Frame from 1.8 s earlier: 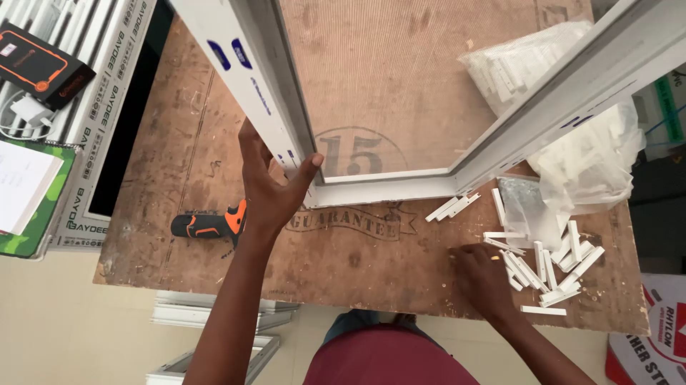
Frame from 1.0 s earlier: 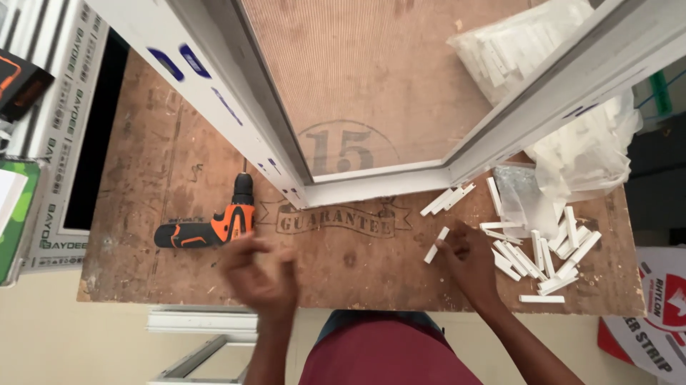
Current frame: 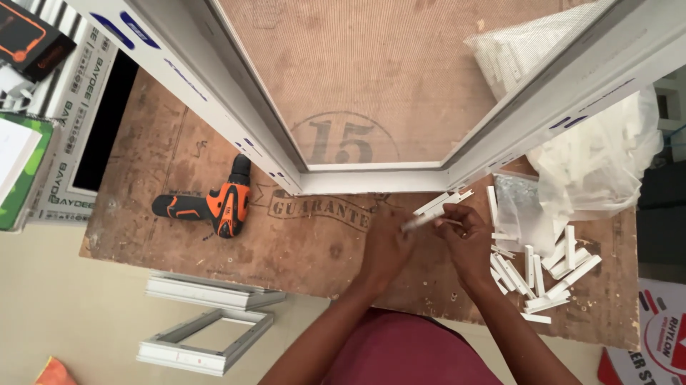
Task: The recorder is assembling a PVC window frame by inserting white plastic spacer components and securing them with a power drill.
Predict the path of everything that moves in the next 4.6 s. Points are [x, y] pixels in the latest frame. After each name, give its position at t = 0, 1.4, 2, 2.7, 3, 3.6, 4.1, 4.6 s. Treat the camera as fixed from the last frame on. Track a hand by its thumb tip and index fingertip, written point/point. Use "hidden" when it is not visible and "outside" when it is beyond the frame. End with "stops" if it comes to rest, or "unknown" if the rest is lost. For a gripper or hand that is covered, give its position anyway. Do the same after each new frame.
white plastic spacer: [422, 220] [430, 179] stops
left hand: [410, 232]/[414, 218] [411, 191]/[418, 179] stops
right hand: [438, 223]/[443, 208] [453, 214]/[458, 199] [425, 210]/[446, 178] [426, 211]/[443, 178] [427, 212]/[443, 178] [428, 212]/[444, 178] [427, 212]/[445, 178] [433, 216]/[446, 185]

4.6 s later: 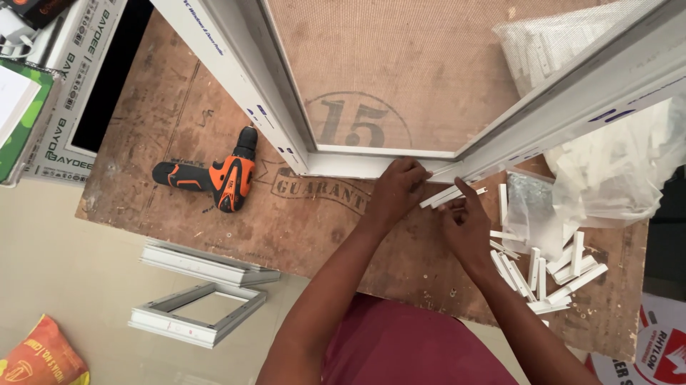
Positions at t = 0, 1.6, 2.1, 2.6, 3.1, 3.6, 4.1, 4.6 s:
white plastic spacer: hidden [454, 210] [446, 213] [438, 220] [412, 200] [415, 186] [427, 179] [431, 180]
left hand: [423, 184]/[428, 174] [351, 338]/[349, 298] outside/[58, 316] outside [393, 251]/[399, 213] [390, 198]/[395, 189] [398, 185]/[402, 179] [404, 187]/[413, 170]
right hand: [443, 209]/[459, 178] [463, 227]/[467, 201] [448, 223]/[451, 205] [440, 233]/[444, 222] [405, 223]/[409, 218] [424, 193]/[432, 185] [429, 184]/[430, 177] [431, 186]/[431, 176]

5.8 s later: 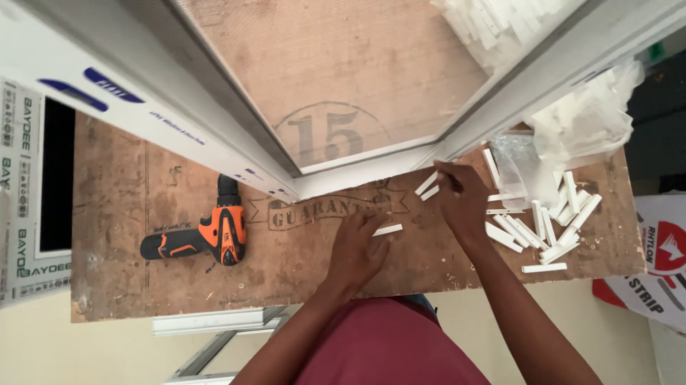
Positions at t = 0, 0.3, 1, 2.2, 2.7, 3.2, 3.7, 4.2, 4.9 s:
small clear bag of screws: [516, 161] [516, 161] [535, 140] [595, 140] [556, 133] [545, 116] [516, 105] [507, 137] [507, 137]
left hand: [388, 242]/[387, 215] [421, 229]/[426, 208] [547, 150]/[542, 120] [593, 127]/[588, 114] [552, 118]/[550, 105] [532, 113]/[543, 92] [547, 146]/[565, 98] [462, 246]/[465, 220] [208, 240]/[224, 235]
right hand: [441, 172]/[439, 163] [530, 184]/[531, 176] [517, 208]/[519, 187] [550, 161]/[550, 156] [528, 158]/[526, 155] [534, 171]/[529, 160] [521, 158]/[523, 150] [452, 229]/[448, 209] [387, 225]/[386, 211]

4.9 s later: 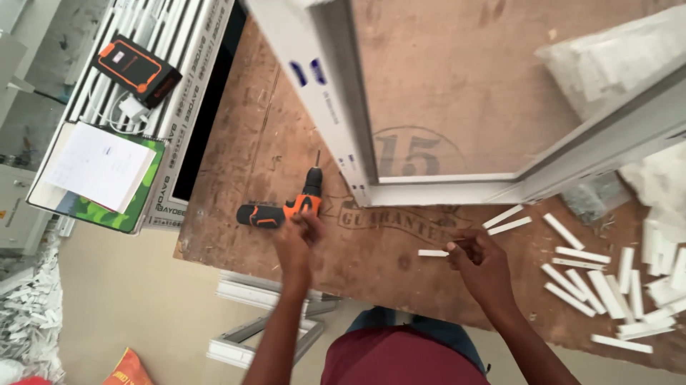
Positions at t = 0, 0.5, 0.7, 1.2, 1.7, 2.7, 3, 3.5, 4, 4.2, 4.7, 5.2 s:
orange and black cordless drill: [292, 210] [295, 216] [283, 220] [363, 309] [519, 321] [563, 335] [566, 339] [619, 323] [653, 324] [648, 322] [641, 318] [619, 266]
small metal screw: hidden hidden hidden hidden hidden [472, 245] [478, 232] [516, 230] [545, 223] [538, 220] [534, 220] [514, 215]
left hand: [294, 219]/[307, 219] [325, 193]/[304, 196] [293, 193]/[285, 211] [335, 266]/[362, 273] [419, 250]/[422, 237] [465, 237]/[462, 235] [475, 235]/[473, 233] [491, 214]/[482, 203] [481, 205]/[485, 196] [481, 205]/[486, 197] [483, 203]/[484, 200] [485, 207]/[485, 203]
right hand: [449, 244]/[451, 232] [410, 273]/[412, 266] [400, 284]/[403, 272] [368, 354]/[372, 281] [511, 347]/[539, 336] [548, 354]/[583, 337] [548, 354]/[582, 330] [588, 341]/[634, 310] [615, 335]/[670, 309] [610, 330]/[662, 306] [605, 329]/[657, 304] [594, 287]/[621, 240]

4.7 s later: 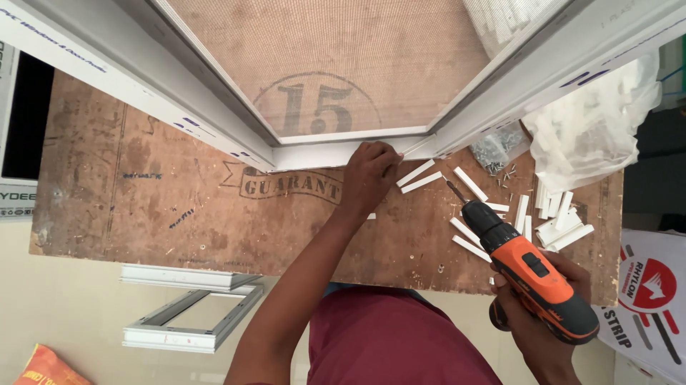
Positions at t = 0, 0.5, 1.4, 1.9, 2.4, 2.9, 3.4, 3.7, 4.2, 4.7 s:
orange and black cordless drill: [531, 272] [515, 227] [457, 146] [456, 143] [456, 142] [452, 138] stops
small metal screw: [445, 179] [422, 176] [385, 156] [387, 156] [387, 156] hidden hidden hidden hidden hidden
left hand: [398, 162]/[398, 159] [400, 165]/[399, 161] [398, 166]/[398, 138] stops
right hand: [501, 283]/[545, 257] [492, 249]/[518, 199] [438, 165]/[475, 131] [441, 161]/[475, 131] [442, 160]/[476, 128] [440, 159]/[471, 126] [442, 155]/[468, 124] [431, 158]/[458, 127] [435, 161]/[460, 125] [438, 163]/[466, 125]

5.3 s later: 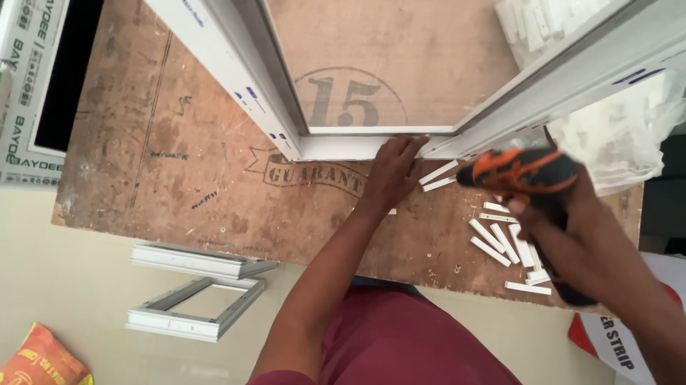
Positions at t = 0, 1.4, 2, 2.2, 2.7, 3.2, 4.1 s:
orange and black cordless drill: [525, 182] [536, 259] [522, 260] [516, 264] [497, 269] [498, 200] [488, 137]
small metal screw: hidden hidden [430, 189] [427, 189] [417, 197] [427, 165] hidden
left hand: [419, 162]/[425, 136] [527, 181]/[535, 176] [426, 171]/[426, 167] [419, 178]/[423, 176] [414, 191]/[418, 191] [424, 162]/[428, 157] [432, 153]/[430, 144]
right hand: [517, 204]/[540, 173] [518, 275]/[537, 263] [495, 280]/[504, 254] [489, 281]/[501, 254] [474, 285]/[488, 259] [484, 223]/[514, 190] [470, 153]/[507, 134]

